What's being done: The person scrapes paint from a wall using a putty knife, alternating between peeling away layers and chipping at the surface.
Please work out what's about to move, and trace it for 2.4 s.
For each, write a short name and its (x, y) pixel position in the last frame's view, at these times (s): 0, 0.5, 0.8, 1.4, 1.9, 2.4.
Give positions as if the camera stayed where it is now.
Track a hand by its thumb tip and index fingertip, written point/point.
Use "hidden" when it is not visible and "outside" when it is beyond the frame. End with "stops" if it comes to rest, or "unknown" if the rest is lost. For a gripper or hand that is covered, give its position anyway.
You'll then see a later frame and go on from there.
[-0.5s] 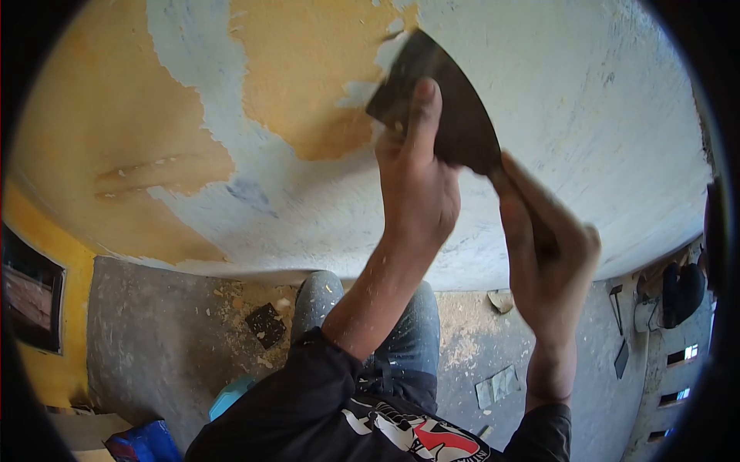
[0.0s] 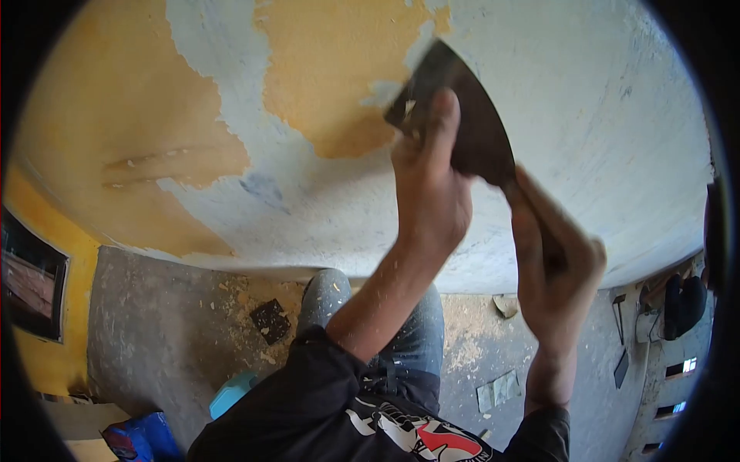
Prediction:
wide dark metal putty knife: (480, 143) (472, 145) (493, 135) (508, 130) (486, 125) (486, 115)
left hand: (439, 103)/(460, 97) (437, 105)/(452, 93) (468, 88)/(477, 78) (464, 61)/(485, 67) (434, 64)/(467, 71) (421, 55)/(459, 61)
right hand: (523, 220)/(523, 180) (515, 220)/(517, 175) (543, 193)/(540, 154) (557, 198)/(556, 152) (538, 198)/(535, 143) (549, 200)/(540, 147)

